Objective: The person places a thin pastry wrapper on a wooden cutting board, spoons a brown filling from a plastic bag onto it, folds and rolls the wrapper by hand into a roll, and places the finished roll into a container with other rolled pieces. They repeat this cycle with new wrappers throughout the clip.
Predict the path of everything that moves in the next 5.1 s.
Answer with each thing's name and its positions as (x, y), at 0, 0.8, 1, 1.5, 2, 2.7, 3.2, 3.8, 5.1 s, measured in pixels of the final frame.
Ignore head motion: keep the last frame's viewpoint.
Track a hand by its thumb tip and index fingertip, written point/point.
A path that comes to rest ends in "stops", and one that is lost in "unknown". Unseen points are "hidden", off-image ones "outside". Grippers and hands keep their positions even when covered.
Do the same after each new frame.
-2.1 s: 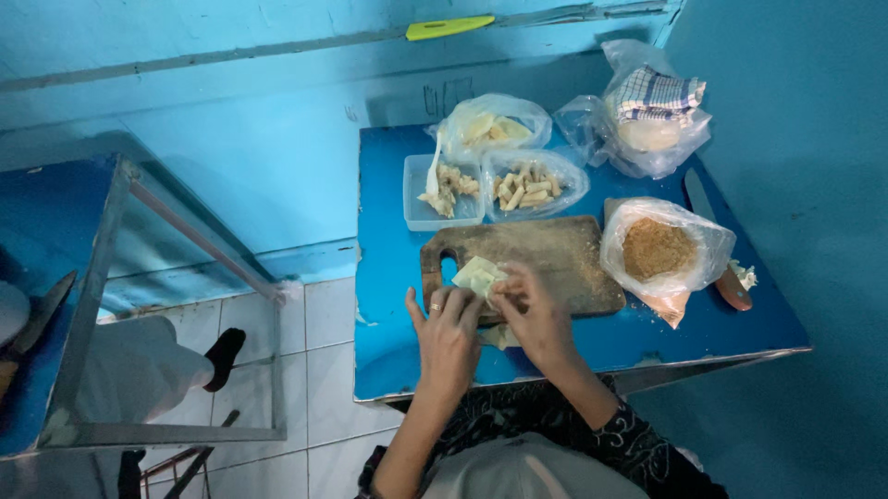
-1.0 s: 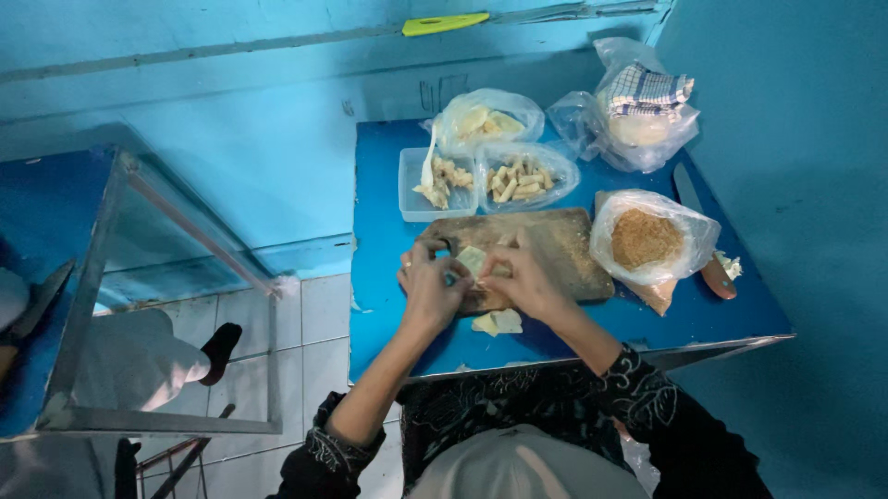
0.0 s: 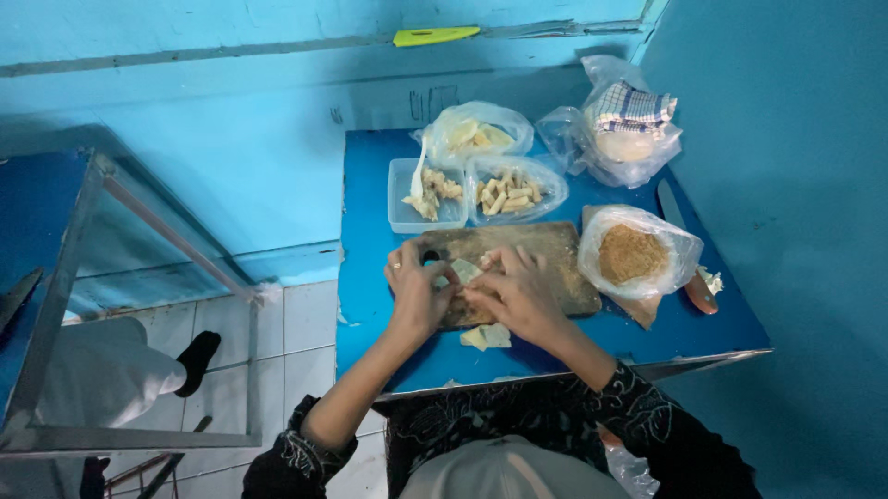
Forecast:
left hand: (455, 292)/(452, 280) (454, 292)/(450, 280) (434, 283)/(438, 273) (441, 295)/(433, 278) (438, 285)/(428, 280) (439, 287)/(426, 287) (446, 283)/(438, 278) (456, 284)/(449, 280) (449, 294)/(451, 274)
right hand: (474, 299)/(476, 289) (470, 278)/(475, 268) (465, 272)/(469, 264) (461, 270)/(469, 256) (541, 181)/(541, 157) (600, 260)/(607, 246) (467, 284)/(464, 275) (504, 289)/(514, 280) (468, 303)/(474, 284)

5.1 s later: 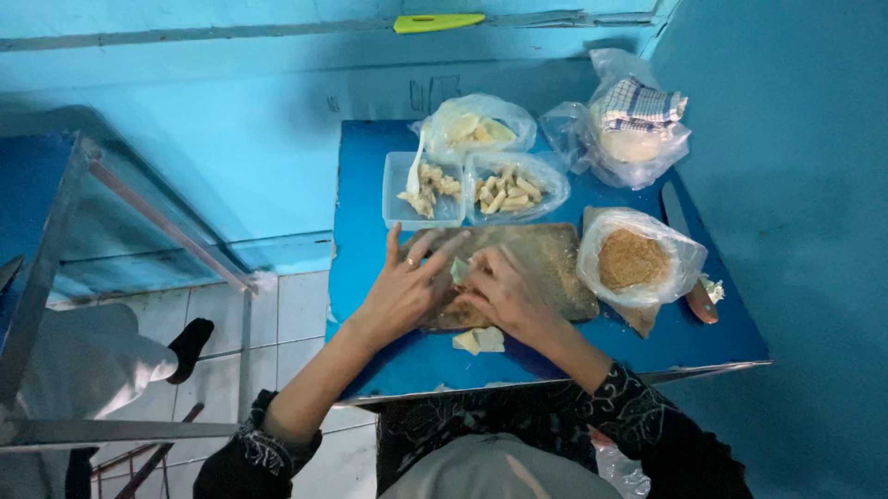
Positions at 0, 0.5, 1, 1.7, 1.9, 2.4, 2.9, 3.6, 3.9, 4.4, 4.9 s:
left hand: (443, 293)/(446, 273) (449, 290)/(447, 283) (453, 284)/(449, 273) (454, 281)/(447, 272) (456, 285)/(449, 271) (450, 268)/(439, 238) (404, 254)/(388, 226) (418, 269)/(416, 245) (446, 291)/(447, 271) (488, 200)/(494, 184) (430, 242)/(427, 209)
right hand: (462, 303)/(469, 284) (466, 293)/(468, 279) (465, 284)/(469, 274) (468, 290)/(473, 280) (466, 283)/(471, 275) (461, 273)/(472, 266) (470, 237)/(480, 226) (465, 272)/(468, 256) (464, 297)/(469, 286) (622, 222)/(629, 196) (491, 361)/(474, 350)

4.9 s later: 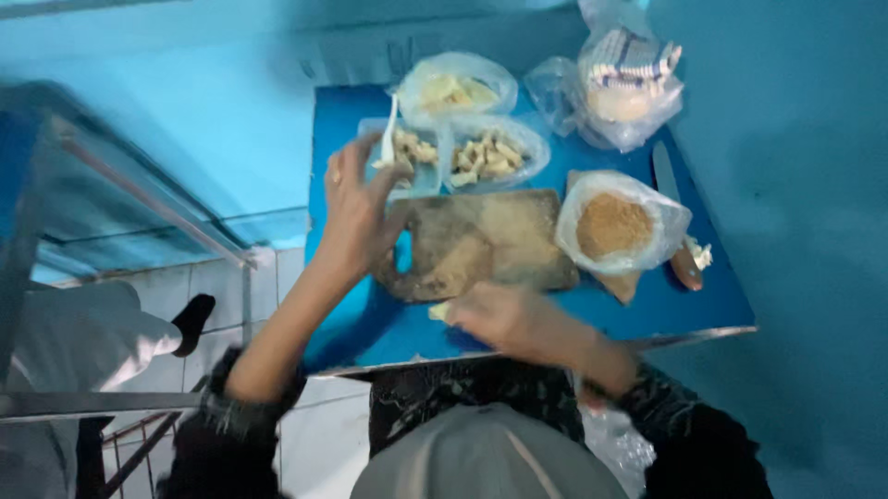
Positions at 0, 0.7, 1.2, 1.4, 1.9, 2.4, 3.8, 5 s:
torn pastry wrapper scraps: (444, 313) hidden hidden hidden hidden (600, 154) stops
stack of pale yellow pastry wrappers: hidden hidden hidden hidden (478, 58) (443, 252) (535, 210) (442, 272)
left hand: (409, 213)/(405, 179) (372, 160)/(364, 139) (287, 316)/(284, 305) (289, 339)/(282, 326) (297, 337)/(297, 324) (344, 322)/(348, 309) (391, 298)/(398, 269) (419, 285)/(423, 274)
right hand: (473, 330)/(456, 320) (581, 143)/(558, 116) (423, 99)/(386, 77) (402, 92)/(376, 59) (469, 37)/(471, 2) (439, 213)/(429, 220) (524, 212)/(548, 165) (489, 254)/(492, 237)

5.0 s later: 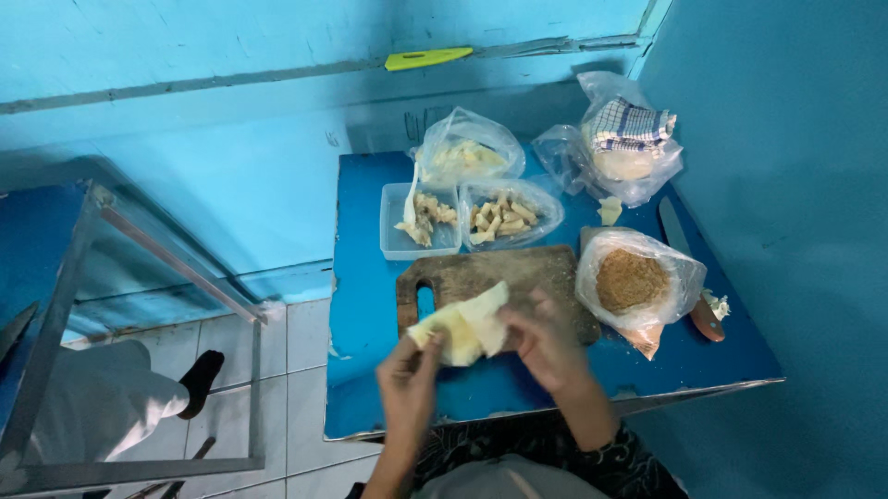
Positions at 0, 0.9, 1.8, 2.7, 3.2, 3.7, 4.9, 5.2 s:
stack of pale yellow pastry wrappers: (461, 327) (429, 336) (384, 355) (374, 359) stops
left hand: (439, 340)/(442, 329) (426, 349)/(446, 337) (375, 368)/(361, 338) (512, 362)/(479, 317) (513, 364)/(478, 319) (512, 370)/(478, 328) (486, 358)/(468, 333) (441, 344)/(435, 325)
right hand: (507, 308)/(508, 291) (450, 356)/(455, 333) (482, 333)/(471, 318) (464, 224)/(428, 220) (479, 221)/(450, 231) (492, 313)/(462, 291) (603, 306)/(590, 269) (595, 299)/(587, 262)

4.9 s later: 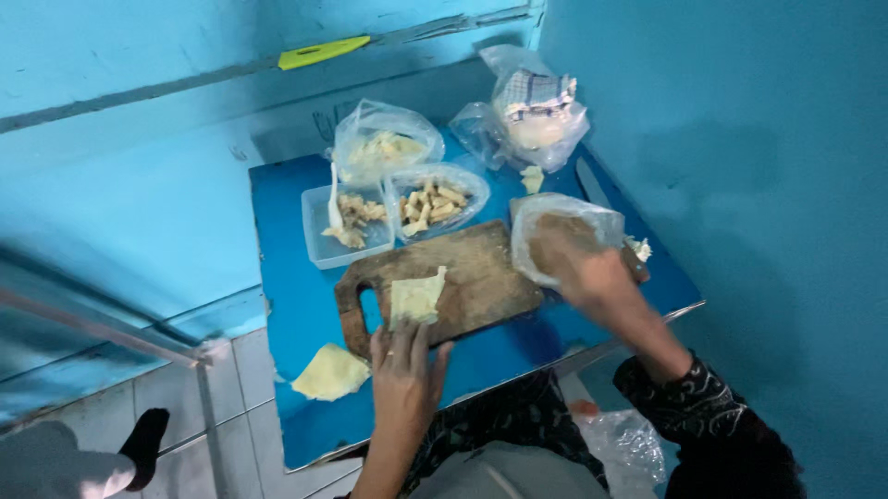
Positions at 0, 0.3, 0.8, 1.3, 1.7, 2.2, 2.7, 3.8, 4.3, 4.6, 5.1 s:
left hand: (448, 345)/(425, 325) (400, 343)/(389, 325) (403, 333)/(389, 326) (401, 332)/(389, 326) (409, 326)/(405, 328) (407, 325)/(403, 296) (416, 319)/(410, 309) (407, 311)/(393, 293) (417, 331)/(406, 313) (415, 329)/(411, 322) (419, 334)/(415, 327)
right hand: (547, 270)/(528, 237) (540, 265)/(525, 232) (530, 240)/(552, 206) (428, 319)/(414, 294) (441, 279)/(434, 247) (439, 287)/(435, 242) (426, 292)/(421, 253) (430, 299)/(426, 291) (435, 319)/(433, 309) stops

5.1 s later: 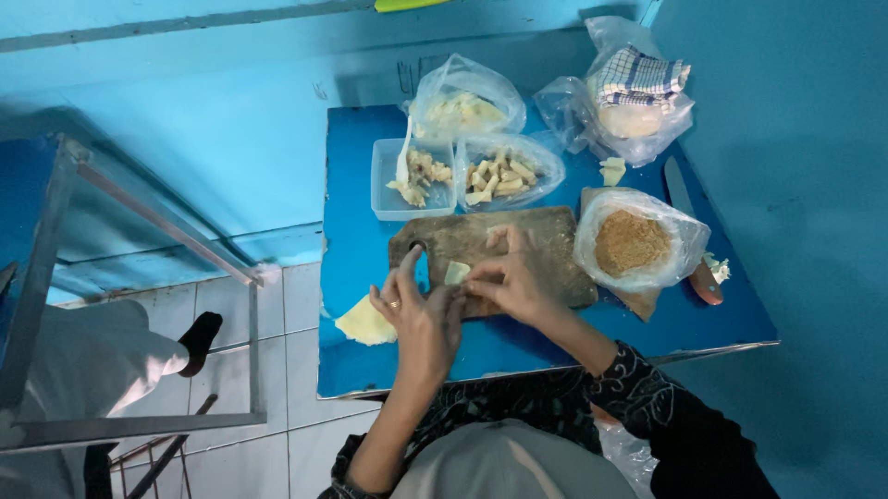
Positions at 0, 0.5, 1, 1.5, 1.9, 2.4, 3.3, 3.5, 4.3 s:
stack of pale yellow pastry wrappers: (365, 322) (365, 322) (365, 322) (365, 322) (365, 322) (365, 322) (369, 328) (521, 262) (468, 306)
thin pale pastry wrapper with ragged corner: (457, 274) (456, 270) (455, 262) (458, 258) (459, 291) (495, 177) hidden hidden hidden
left hand: (456, 303)/(453, 296) (448, 284)/(443, 276) (376, 293)/(363, 260) (387, 291)/(375, 260) (447, 300)/(447, 280) (416, 306)/(397, 273) (365, 331)/(322, 299) (359, 321)/(336, 300) (457, 300)/(460, 282)
right hand: (470, 288)/(470, 276) (469, 278)/(467, 266) (458, 246)/(462, 229) (460, 268)/(462, 250) (469, 297)/(464, 289) (494, 196)/(507, 175) (397, 311)/(380, 279) (540, 250)/(525, 212) (469, 291)/(457, 253)

